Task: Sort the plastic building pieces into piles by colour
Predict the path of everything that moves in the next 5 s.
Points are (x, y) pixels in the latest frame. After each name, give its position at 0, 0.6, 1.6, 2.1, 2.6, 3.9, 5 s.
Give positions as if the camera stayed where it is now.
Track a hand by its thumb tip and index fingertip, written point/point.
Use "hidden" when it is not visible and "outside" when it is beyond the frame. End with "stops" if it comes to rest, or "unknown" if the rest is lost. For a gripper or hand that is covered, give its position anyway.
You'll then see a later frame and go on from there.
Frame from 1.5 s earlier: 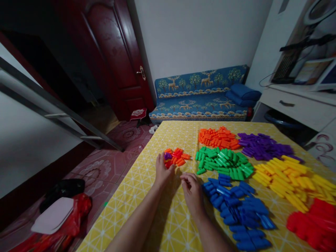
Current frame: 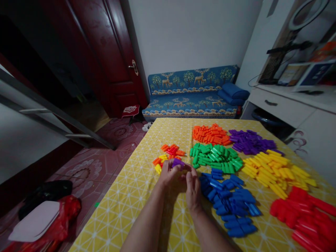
purple plastic building piece: (177, 162) (183, 167) (261, 163) hidden hidden hidden hidden
yellow plastic building piece: (163, 158) (163, 158) (163, 158) (163, 158) (163, 158) (169, 157) (202, 172)
left hand: (180, 166)/(183, 167) (180, 169)/(182, 177) (174, 159)/(178, 173) (174, 159)/(178, 173) (175, 159)/(179, 172) (172, 160)/(168, 153) (184, 168)/(186, 178)
right hand: (188, 171)/(185, 165) (187, 170)/(183, 168) (264, 165)/(266, 161) unknown

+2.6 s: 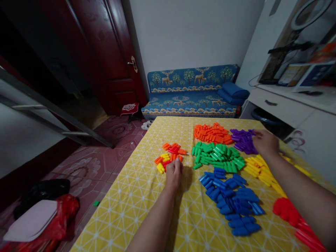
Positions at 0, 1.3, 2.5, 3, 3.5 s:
yellow plastic building piece: (165, 157) (172, 157) (208, 172) hidden hidden
yellow plastic building piece: (161, 168) hidden hidden hidden (179, 178)
left hand: (178, 158)/(182, 171) (174, 160)/(170, 152) (188, 168)/(190, 178) (179, 157)/(183, 164) (171, 158)/(181, 157)
right hand: (254, 134)/(252, 132) (181, 182)/(180, 175) (212, 178)/(212, 176) (281, 166)/(280, 164) (258, 170)/(255, 167)

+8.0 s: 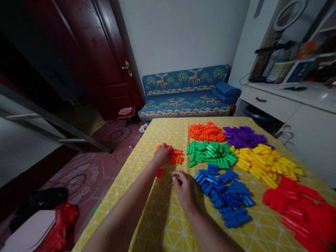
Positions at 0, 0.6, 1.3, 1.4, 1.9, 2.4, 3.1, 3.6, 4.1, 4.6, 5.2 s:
bunch of red building pieces: hidden (174, 163) (178, 166) (179, 167) (180, 167) (179, 169) (177, 172) (182, 171) stops
left hand: (170, 155)/(173, 150) (172, 159)/(173, 160) (178, 165)/(179, 164) (179, 166)/(180, 166) (182, 167)/(183, 165) (182, 168)/(183, 170) (178, 167)/(180, 174) (189, 171)/(186, 173) (188, 171)/(189, 176) (186, 170)/(190, 173) (184, 168)/(187, 177)
right hand: (175, 177)/(172, 175) (184, 172)/(185, 164) (183, 172)/(187, 165) (184, 172)/(187, 166) (186, 173)/(186, 168) (184, 173)/(184, 169) (184, 174)/(183, 172) (190, 174)/(188, 167) (190, 173)/(188, 169) (189, 174)/(187, 166) (187, 174)/(184, 167)

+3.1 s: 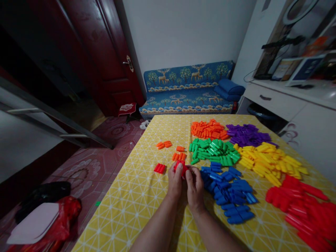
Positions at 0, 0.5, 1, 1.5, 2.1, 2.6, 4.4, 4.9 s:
red plastic building piece: (160, 169) (160, 169) (160, 169) (160, 169) (160, 169) (160, 169) hidden (185, 171)
bunch of red building pieces: (181, 169) (185, 168) (187, 169) (187, 168) (187, 168) (190, 171) (200, 183) (328, 204)
left hand: (182, 163)/(183, 171) (193, 168)/(189, 169) (192, 168)/(192, 172) (190, 166)/(193, 170) (187, 164)/(191, 174) (181, 163)/(188, 162) unknown
right hand: (188, 171)/(186, 168) (194, 170)/(191, 164) (194, 170)/(191, 166) (193, 170)/(190, 163) (191, 170)/(188, 163) (188, 169)/(187, 164) (203, 171)/(198, 169) (315, 195)/(316, 187)

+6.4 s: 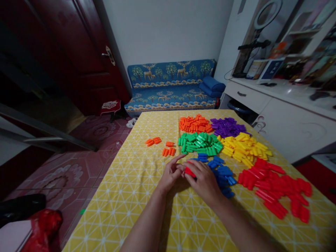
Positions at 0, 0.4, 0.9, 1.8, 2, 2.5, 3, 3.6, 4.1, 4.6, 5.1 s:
red plastic building piece: (190, 172) (242, 167) (244, 172) hidden hidden hidden hidden hidden hidden hidden hidden
orange plastic building piece: (172, 152) (172, 152) (172, 152) (172, 152) (172, 152) (172, 152) (170, 160) (166, 171) (179, 175) (185, 166) (185, 162)
orange plastic building piece: (165, 152) (165, 152) (165, 152) (165, 152) (165, 152) hidden hidden hidden (171, 182) (168, 172) (167, 167)
orange plastic building piece: (170, 144) (170, 144) (170, 144) (170, 144) (170, 144) (170, 144) (170, 143) (168, 159) (168, 163) (169, 166) (167, 160)
left hand: (185, 168)/(185, 155) (184, 164)/(185, 158) (184, 164)/(185, 159) (178, 160)/(179, 157) (178, 159)/(179, 157) (170, 157)/(171, 150) (174, 148)/(175, 143) (168, 160)/(166, 155) (179, 171)/(181, 163) (164, 156)/(170, 157) (167, 160)/(166, 153)
right hand: (191, 171)/(184, 163) (236, 165)/(237, 160) (235, 169)/(233, 167) (197, 167)/(195, 158) (206, 159)/(202, 158) (183, 169)/(176, 169) (170, 185)/(166, 193) (174, 186)/(168, 184) (180, 176)/(176, 166) (186, 171)/(188, 166) (185, 164)/(184, 156)

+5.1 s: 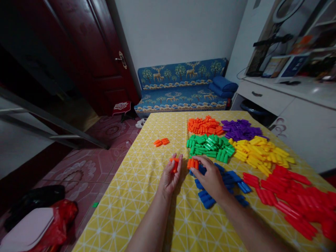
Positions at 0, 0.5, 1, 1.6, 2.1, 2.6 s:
orange plastic building piece: (175, 162) (177, 161) (186, 167) (195, 166) hidden hidden
left hand: (175, 161)/(175, 154) (174, 157)/(181, 162) (182, 163)/(187, 173) (174, 161)/(178, 155) (180, 165)/(178, 154) (169, 157)/(177, 152)
right hand: (193, 166)/(192, 158) (195, 139)/(198, 128) (184, 170)/(183, 161) (196, 165)/(196, 160) (202, 139)/(203, 133) (179, 173)/(172, 166)

